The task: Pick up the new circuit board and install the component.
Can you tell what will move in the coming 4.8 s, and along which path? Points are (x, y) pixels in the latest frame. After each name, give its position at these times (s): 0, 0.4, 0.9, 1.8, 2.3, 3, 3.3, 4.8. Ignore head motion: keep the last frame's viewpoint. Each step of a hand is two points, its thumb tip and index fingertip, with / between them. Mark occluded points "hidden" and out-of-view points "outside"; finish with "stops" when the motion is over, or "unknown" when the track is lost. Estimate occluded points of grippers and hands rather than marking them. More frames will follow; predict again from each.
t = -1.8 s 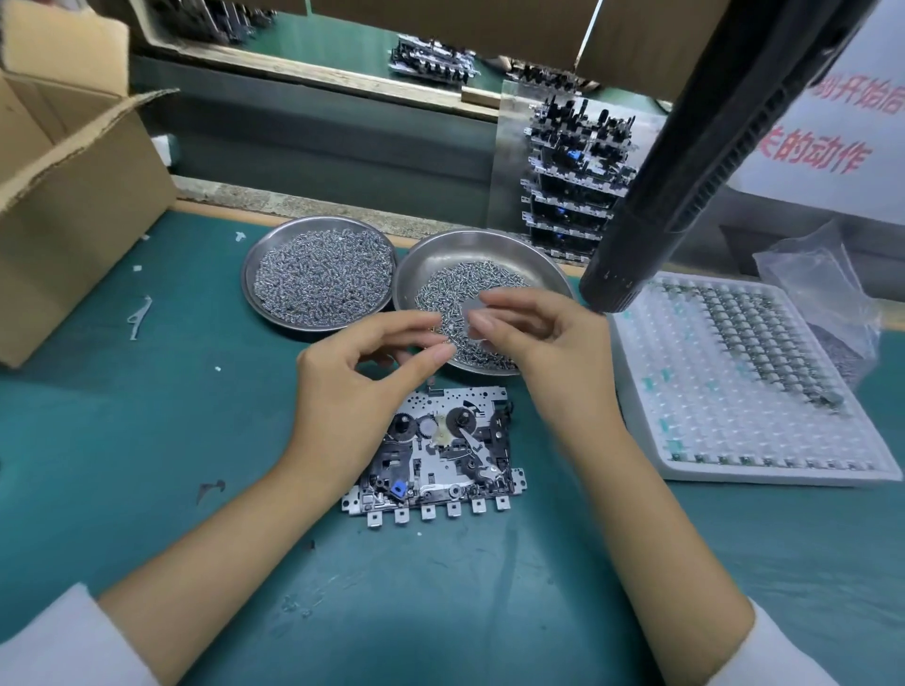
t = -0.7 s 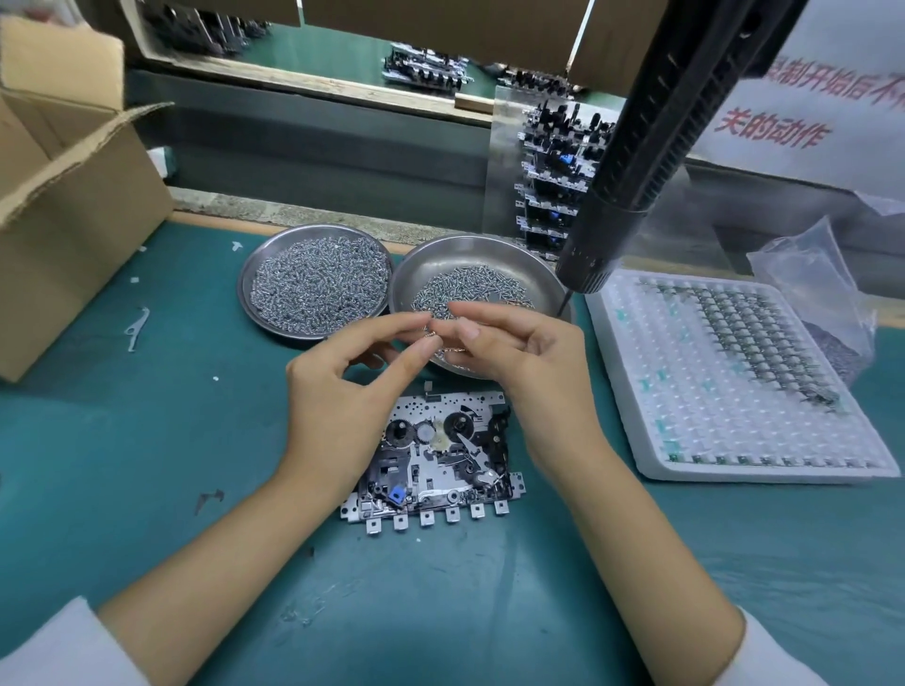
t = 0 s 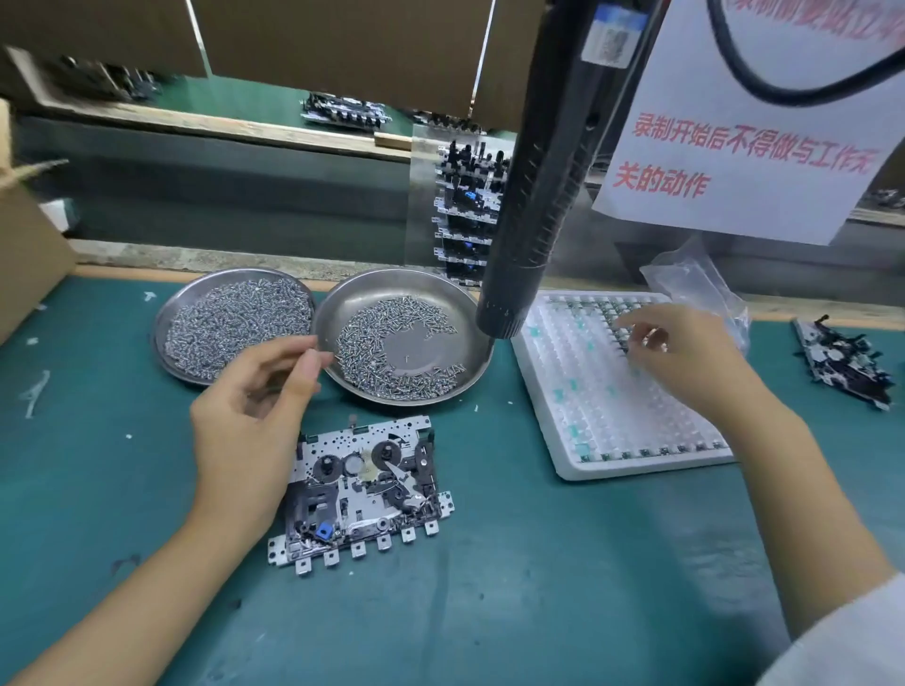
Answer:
small silver and green tape head: hidden hidden (633, 341) (370, 432) (374, 440) (375, 466) (379, 491) (367, 519)
left hand: (316, 353)/(318, 340) (309, 352)/(308, 341) (324, 360)/(321, 343) (373, 438)/(363, 413) (372, 455)/(374, 420) (379, 468)/(369, 415) (357, 445)/(359, 413) (374, 540)/(376, 507)
right hand: (641, 347)/(612, 327) (652, 348)/(615, 338) (666, 342)/(635, 337) (381, 450)/(377, 429) (382, 455)/(373, 431) (375, 469)/(363, 452) (387, 492)/(372, 479) (401, 476)/(384, 462)

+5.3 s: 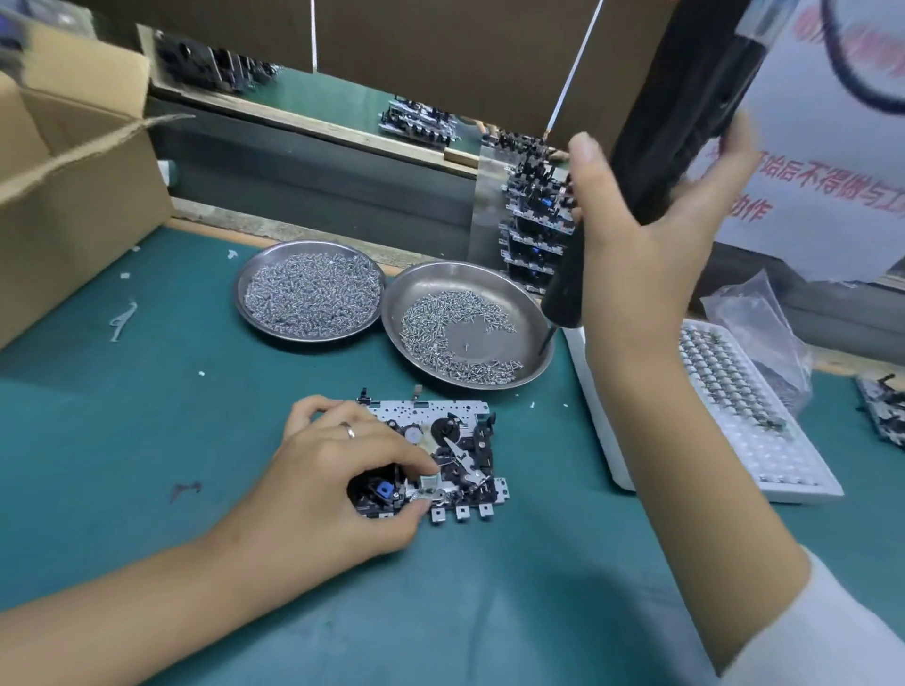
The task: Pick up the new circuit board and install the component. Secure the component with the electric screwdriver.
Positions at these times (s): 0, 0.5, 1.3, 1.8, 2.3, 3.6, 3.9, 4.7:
black and silver cassette mechanism board: (421, 458) (421, 458) (421, 458) (421, 458) (421, 458) (421, 458) (421, 458) (426, 488)
black electric screwdriver: (672, 127) (593, 265) (591, 270) (625, 262) (605, 220) (678, 120) stops
left hand: (439, 507)/(442, 478) (437, 503)/(442, 481) (433, 508)/(425, 479) (429, 505)/(436, 477) (436, 507)/(439, 477) (439, 494)/(439, 475) (443, 499)/(443, 472) (371, 387)/(399, 392)
right hand: (588, 137)/(698, 104) (515, 279)/(536, 267) (477, 300)/(504, 269) (517, 285)/(545, 275) (496, 356)/(495, 336) (467, 402)/(433, 445) (470, 401)/(432, 443) (364, 565)/(385, 514)

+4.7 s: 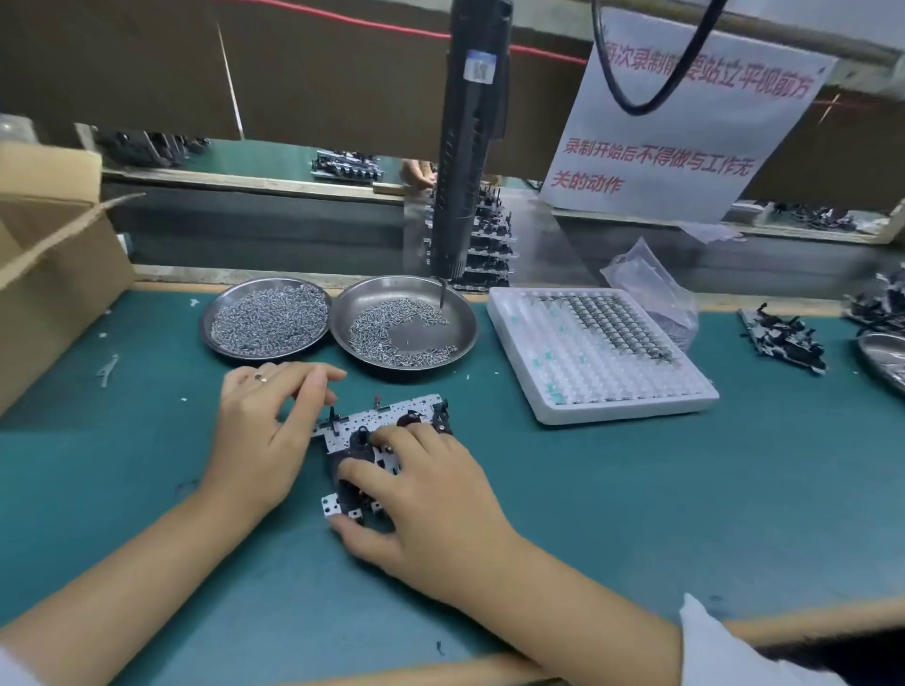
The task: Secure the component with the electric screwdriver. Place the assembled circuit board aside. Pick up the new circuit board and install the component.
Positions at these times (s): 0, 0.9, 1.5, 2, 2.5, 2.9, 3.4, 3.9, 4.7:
black and silver cassette mechanism board: (389, 455) (768, 438) (768, 438) (768, 438) (768, 438) hidden hidden hidden hidden
black and silver cassette mechanism board: (488, 215) (488, 215) (488, 215) (488, 215) (470, 185) (339, 262) (332, 436) (337, 426) (347, 423)
small pale gray lever: (107, 369) (107, 369) (107, 369) (107, 369) (107, 369) (107, 369) (107, 369) (200, 374) (355, 382)
left hand: (320, 369)/(346, 375) (348, 386)/(360, 389) (309, 342)/(319, 325) (451, 226)/(453, 233) (442, 194)/(460, 177) (276, 311)/(309, 252) (291, 445)/(275, 406) (115, 359)/(112, 338) (349, 380)/(351, 376)
right hand: (339, 508)/(353, 474) (733, 499)/(716, 452) (362, 400)/(343, 390) (380, 378)/(359, 370) (383, 377)/(368, 380) (432, 329)/(424, 295) (322, 471)/(316, 405) (341, 468)/(321, 406) (368, 392)/(357, 383)

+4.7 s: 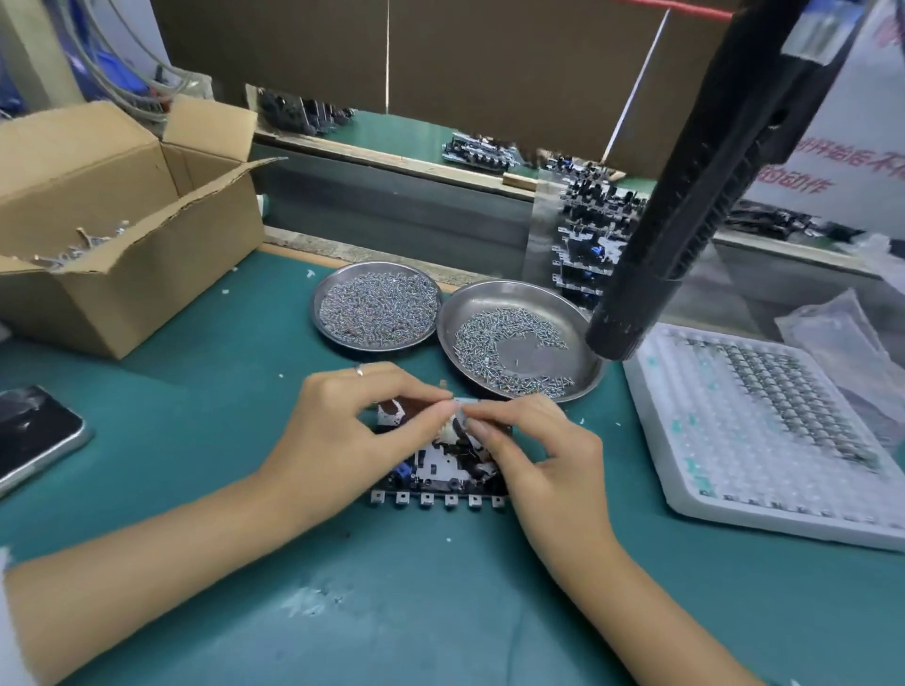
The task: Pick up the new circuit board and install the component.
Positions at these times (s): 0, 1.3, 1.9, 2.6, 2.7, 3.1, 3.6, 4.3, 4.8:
small pale gray lever: (455, 406) (438, 467) (430, 473) (438, 474) (438, 476) (438, 477) (439, 476) (432, 474) (426, 462)
left hand: (454, 409)/(456, 404) (447, 478)/(446, 473) (445, 453)/(434, 472) (442, 478)/(444, 474) (443, 481)/(445, 475) (444, 483)/(441, 474) (441, 478)/(440, 472) (439, 456)/(439, 451) (372, 326)/(367, 301)
right hand: (469, 423)/(459, 409) (460, 465)/(443, 454) (454, 472)/(456, 475) (464, 459)/(463, 470) (479, 440)/(473, 459) (451, 476)/(457, 477) (462, 469)/(463, 476) (442, 483)/(445, 447) (449, 479)/(445, 447)

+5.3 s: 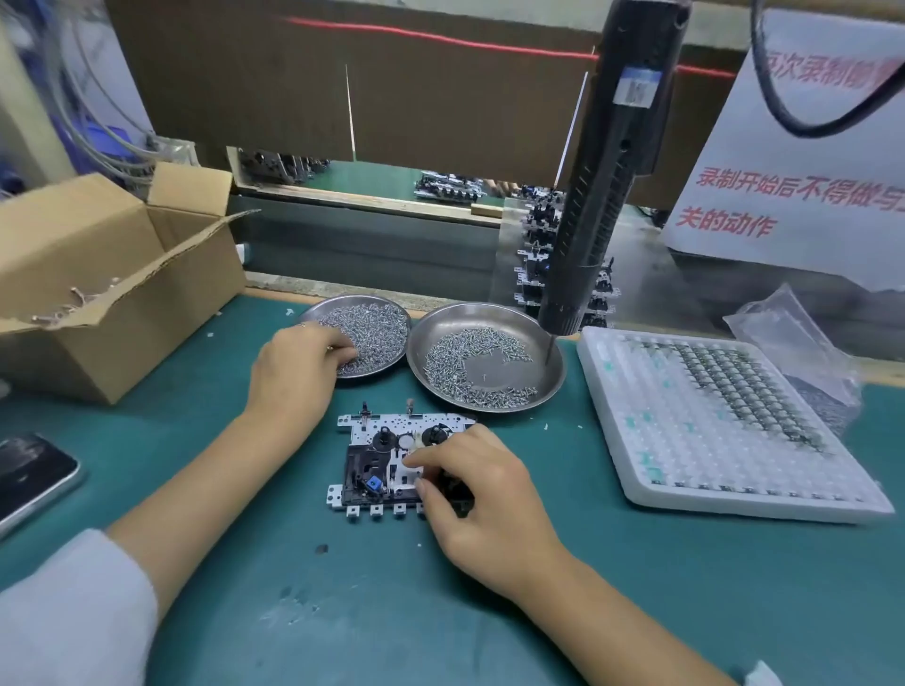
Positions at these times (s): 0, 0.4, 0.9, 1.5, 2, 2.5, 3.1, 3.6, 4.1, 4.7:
left hand: (352, 345)/(350, 343) (335, 343)/(349, 333) (349, 334)/(354, 336) (381, 340)/(380, 327) (445, 377)/(442, 364) (448, 379)/(442, 362) (468, 399)/(464, 387) (469, 411)/(474, 372) (415, 339)/(425, 329) (397, 331)/(406, 328)
right hand: (420, 475)/(406, 458) (420, 474)/(404, 460) (489, 376)/(482, 358) (480, 373)/(475, 371) (453, 373)/(442, 367) (453, 376)/(440, 371) (461, 399)/(459, 394) (467, 404)/(456, 401) (564, 411)/(563, 418) (681, 343)/(649, 333)

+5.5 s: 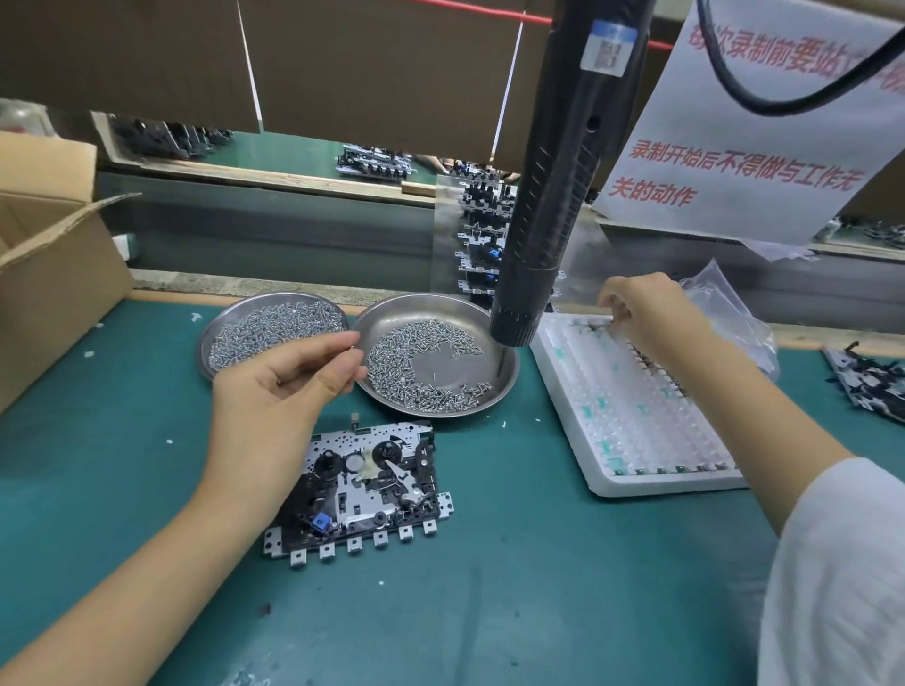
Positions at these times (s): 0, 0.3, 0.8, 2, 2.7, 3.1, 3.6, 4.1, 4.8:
small silver and green tape head: (611, 320) (610, 368) (431, 409) (438, 415) (415, 429) (365, 501) (360, 513) stops
left hand: (356, 356)/(357, 330) (372, 367)/(377, 336) (412, 404)/(416, 371) (428, 428)/(438, 404) (423, 442)/(428, 407) (333, 443)/(340, 426) (335, 471)/(350, 461) (361, 531)/(365, 482) (365, 529)/(372, 499)
right hand: (629, 317)/(606, 306) (607, 365)/(603, 367) (430, 431)/(425, 393) (444, 428)/(439, 398) (422, 445)/(416, 423) (369, 505)/(359, 490) (361, 516)/(350, 510) (372, 515)/(355, 502) (526, 248)/(629, 190)

